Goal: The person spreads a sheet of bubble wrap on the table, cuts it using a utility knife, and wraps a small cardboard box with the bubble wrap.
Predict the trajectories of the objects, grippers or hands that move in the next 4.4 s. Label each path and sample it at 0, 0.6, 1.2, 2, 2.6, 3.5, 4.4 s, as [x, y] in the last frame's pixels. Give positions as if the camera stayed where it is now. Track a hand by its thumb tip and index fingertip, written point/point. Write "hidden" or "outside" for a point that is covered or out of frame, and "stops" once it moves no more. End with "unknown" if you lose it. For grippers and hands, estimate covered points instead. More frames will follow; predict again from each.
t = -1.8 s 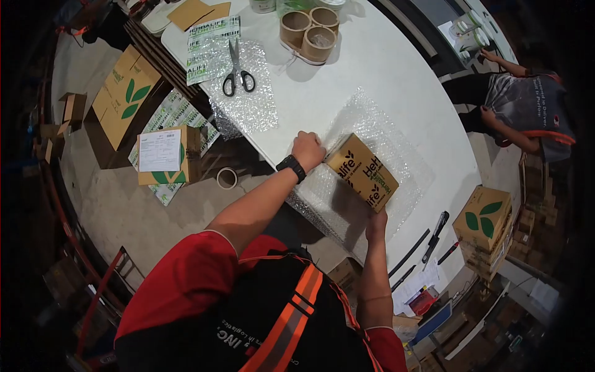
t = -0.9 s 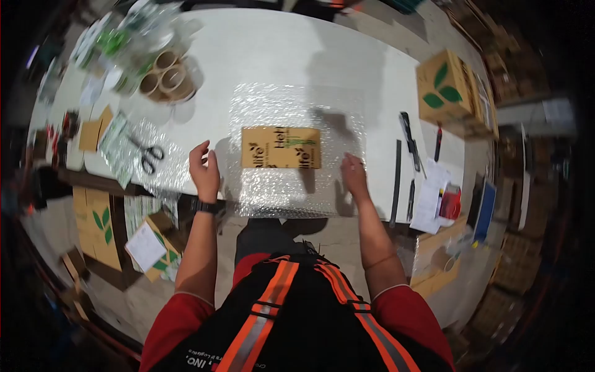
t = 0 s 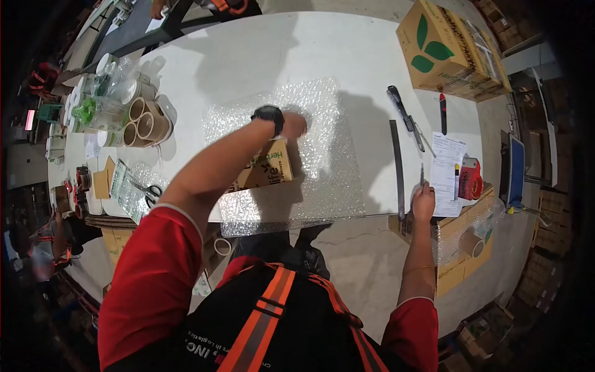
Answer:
black utility knife: [422, 179] [317, 149] [300, 92] [298, 90] [302, 104] [309, 131] [325, 206]
left hand: [296, 134]/[301, 133] [286, 98]/[324, 83] [281, 88]/[314, 81] [281, 89]/[314, 84] [281, 90]/[314, 83] [288, 113]/[323, 110] [314, 144]/[340, 132]
right hand: [420, 188]/[426, 181] [318, 161]/[322, 140] [302, 110]/[302, 93] [300, 106]/[301, 88] [305, 123]/[306, 106] [310, 150]/[311, 131] [327, 225]/[327, 206]

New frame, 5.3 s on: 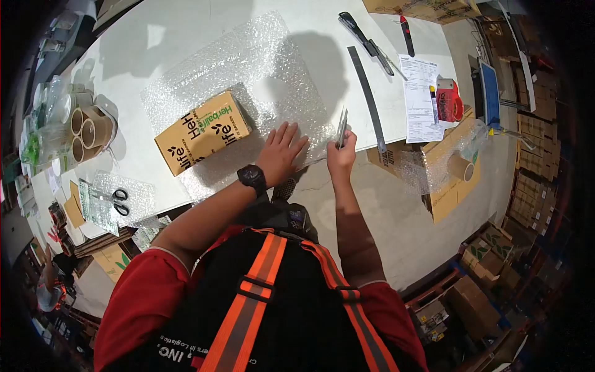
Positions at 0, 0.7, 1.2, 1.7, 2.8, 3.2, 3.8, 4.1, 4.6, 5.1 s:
large bubble wrap sheet: [237, 107] [225, 135] [226, 138] [227, 139] [215, 141] [208, 134] [211, 132] stops
bubble wrap strip: hidden [297, 79] [297, 79] [335, 82] [349, 81] [349, 81] [349, 81] [349, 81] [370, 95] [369, 94]
black utility knife: [342, 128] [342, 148] [320, 157] [407, 131] [395, 112] [395, 112] [390, 101] [394, 105] [416, 113] [408, 93]
left hand: [297, 165]/[305, 135] [303, 156]/[309, 124] [302, 158]/[309, 125] [352, 137]/[352, 126] [241, 209]/[232, 199] [227, 212]/[223, 211] [193, 208]/[190, 202] [312, 144]/[310, 133] [332, 72]/[329, 70] [340, 76]/[341, 70]
right hand: [332, 140]/[344, 131] [346, 159]/[341, 137] [331, 174]/[319, 155] [403, 142]/[408, 126] [288, 180]/[275, 168] [291, 174]/[285, 166] [396, 113]/[402, 105] [400, 118]/[402, 112] [419, 128]/[421, 118] [399, 103]/[402, 100]

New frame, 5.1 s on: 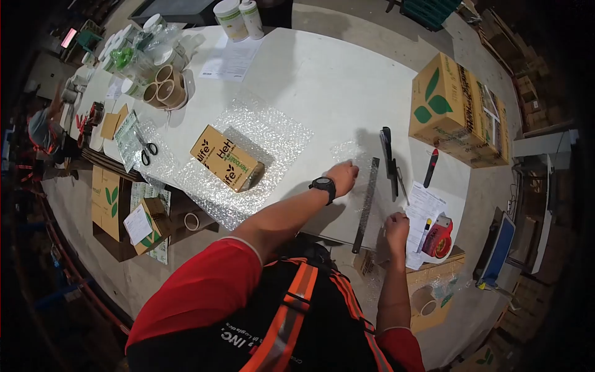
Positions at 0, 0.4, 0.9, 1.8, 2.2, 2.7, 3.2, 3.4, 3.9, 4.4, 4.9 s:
large bubble wrap sheet: [242, 158] [242, 158] [242, 158] [242, 158] [242, 158] [242, 158] [238, 164] [238, 168] [239, 181] [256, 178] [253, 170]
bubble wrap strip: [364, 200] [328, 163] [284, 126] [296, 131] [301, 131] [296, 131] [302, 128] [302, 128] [302, 128] [302, 128] [290, 124]
black utility knife: [402, 216] [402, 240] stops
left hand: [350, 176]/[354, 172] [305, 119]/[306, 122] [239, 100]/[235, 102] [241, 100]/[234, 103] [240, 100]/[234, 102] [225, 97]/[223, 97] [198, 201]/[200, 204] [211, 208]/[210, 211] [236, 231]/[236, 235] [214, 228]/[215, 231] [211, 100]/[210, 104]
right hand: [389, 220]/[394, 219] [375, 207]/[374, 199] [331, 134]/[336, 135] [360, 150]/[361, 151] [351, 148]/[356, 135] [320, 168]/[326, 153] [273, 224]/[276, 222] [268, 231]/[270, 235] [283, 234]/[283, 239] [287, 240]/[289, 243] [324, 167]/[336, 161]

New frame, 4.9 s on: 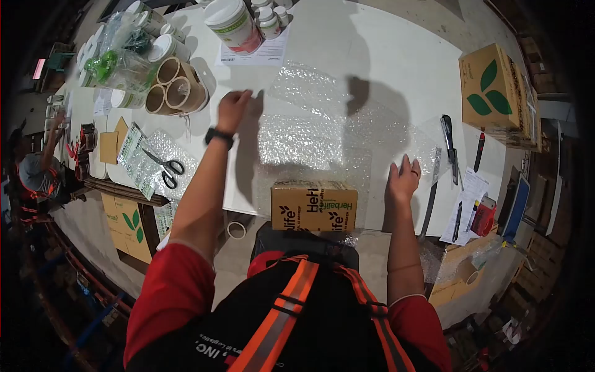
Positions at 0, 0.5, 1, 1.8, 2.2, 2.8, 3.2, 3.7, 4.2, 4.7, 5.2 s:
bubble wrap strip: [353, 116] [348, 121] [348, 122] [389, 134] [391, 132] [384, 130] [384, 128] [381, 126] [381, 128] [351, 121] [328, 129]
small bubble wrap offcut: hidden hidden hidden hidden hidden hidden hidden hidden hidden [417, 137] [423, 151]
black utility knife: [457, 221] [457, 221] [457, 221] [457, 221] [458, 215] [459, 224] [424, 145] [379, 128] [373, 118] [391, 164] [432, 143]
left hand: [249, 96]/[245, 100] [261, 123]/[258, 127] [259, 120]/[256, 124] [363, 136]/[366, 124] [365, 138]/[374, 117] [365, 139]/[374, 112] [365, 139]/[374, 111] [363, 137]/[370, 105] [363, 137]/[371, 105] [364, 140]/[371, 105] [354, 130]/[366, 107]
right hand: [397, 166]/[408, 158] [407, 152]/[412, 141] [406, 151]/[408, 140] [421, 174]/[428, 161] [455, 227]/[460, 217] [463, 222]/[466, 219] [427, 139]/[423, 142] [380, 143]/[383, 122] [374, 135]/[376, 114] [389, 177]/[397, 155] [435, 153]/[438, 139]

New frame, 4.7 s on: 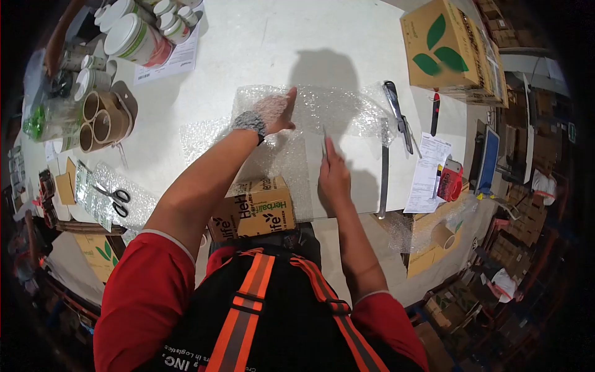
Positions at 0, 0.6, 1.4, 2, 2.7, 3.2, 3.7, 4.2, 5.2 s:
bubble wrap strip: [274, 110] [246, 120] [246, 113] [246, 114] [243, 114] [244, 119] [243, 120] [240, 114] [240, 114]
small bubble wrap offcut: [351, 113] [369, 127] [384, 122] stops
black utility knife: [326, 147] [375, 114] [392, 122] stops
red tape dispenser: [450, 181] [450, 181] [450, 181] [450, 181] [450, 181] [450, 181] [450, 181] [450, 181] [320, 223]
left hand: [291, 128]/[293, 88] [281, 118]/[291, 90] [208, 121]/[201, 100] [179, 128]/[178, 132] [178, 127]/[179, 129] [178, 129]/[178, 133] [216, 148]/[207, 123] [220, 149]/[212, 123] [261, 211]/[289, 208]
right hand: [326, 162]/[330, 138] [380, 124]/[382, 109] [285, 132]/[287, 114] [303, 112]/[309, 108] [297, 107]/[304, 109] [298, 110]/[303, 114] [270, 136]/[277, 113] [410, 161]/[430, 158] [350, 241]/[353, 220]

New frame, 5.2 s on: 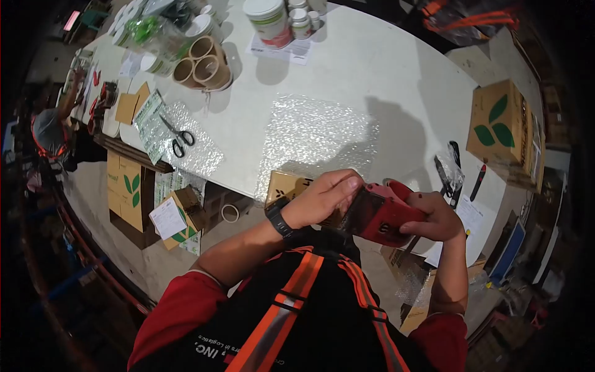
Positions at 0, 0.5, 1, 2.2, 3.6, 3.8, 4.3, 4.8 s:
red tape dispenser: [383, 214] [369, 197] [385, 199] [409, 178] [397, 160] [400, 160] [396, 159] [419, 159]
left hand: [355, 178]/[365, 193] [310, 143]/[350, 145] [339, 142]/[356, 165] [265, 115]/[259, 121] [361, 169]/[358, 131] [365, 183]/[364, 139] [363, 182]/[366, 140] [360, 173]/[366, 138]
right hand: [402, 234]/[407, 221] [394, 207]/[381, 198] [407, 205]/[390, 194] [415, 181]/[418, 178] [394, 153]/[395, 148] [399, 153]/[398, 147] [389, 148]/[391, 146] [412, 156]/[416, 150]

